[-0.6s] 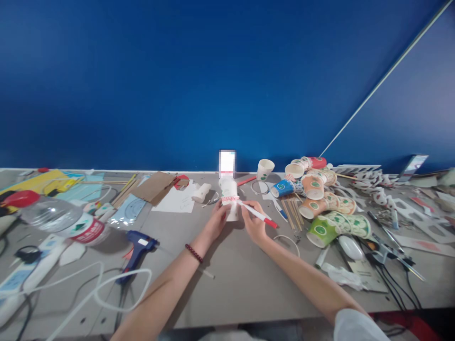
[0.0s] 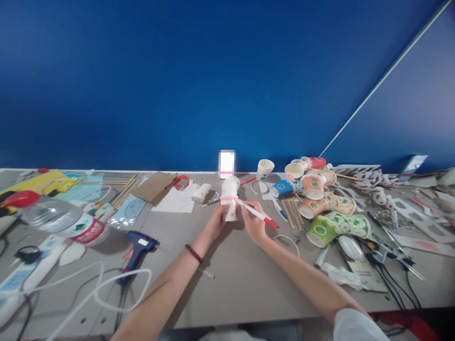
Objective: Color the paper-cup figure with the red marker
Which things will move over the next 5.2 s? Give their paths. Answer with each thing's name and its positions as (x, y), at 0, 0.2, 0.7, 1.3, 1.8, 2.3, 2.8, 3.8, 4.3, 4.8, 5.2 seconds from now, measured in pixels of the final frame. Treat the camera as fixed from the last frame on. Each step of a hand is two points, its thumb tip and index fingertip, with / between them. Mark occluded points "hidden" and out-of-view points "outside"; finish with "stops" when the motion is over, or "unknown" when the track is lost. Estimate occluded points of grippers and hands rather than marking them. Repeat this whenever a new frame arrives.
red marker with white barrel: (257, 213) (256, 214) (255, 214) (255, 211) (261, 199) (265, 187) (251, 200) stops
left hand: (231, 205)/(234, 199) (231, 204)/(235, 199) (231, 204)/(236, 199) (224, 202)/(230, 200) stops
right hand: (244, 206)/(243, 205) (242, 207)/(241, 207) (242, 208)/(240, 206) (240, 207)/(240, 206) (244, 196)/(246, 197) (247, 186)/(251, 188) (237, 201)/(239, 202) stops

